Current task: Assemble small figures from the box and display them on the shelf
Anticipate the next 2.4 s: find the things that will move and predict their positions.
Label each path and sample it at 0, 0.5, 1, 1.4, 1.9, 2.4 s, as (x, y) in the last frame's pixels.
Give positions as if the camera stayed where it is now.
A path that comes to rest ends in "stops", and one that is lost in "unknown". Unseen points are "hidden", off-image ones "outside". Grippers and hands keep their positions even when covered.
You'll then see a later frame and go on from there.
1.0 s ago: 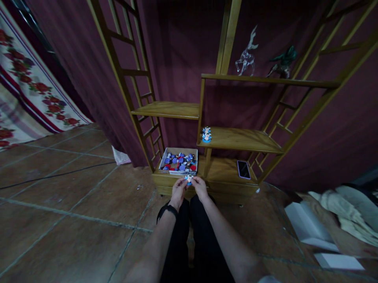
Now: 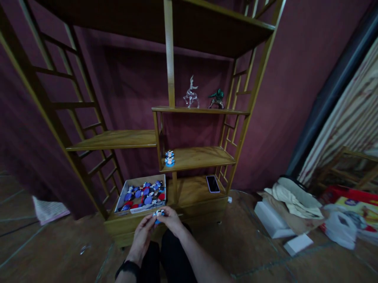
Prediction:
small cartoon figure on blue base: (158, 216) (164, 211) (204, 175) (226, 154) stops

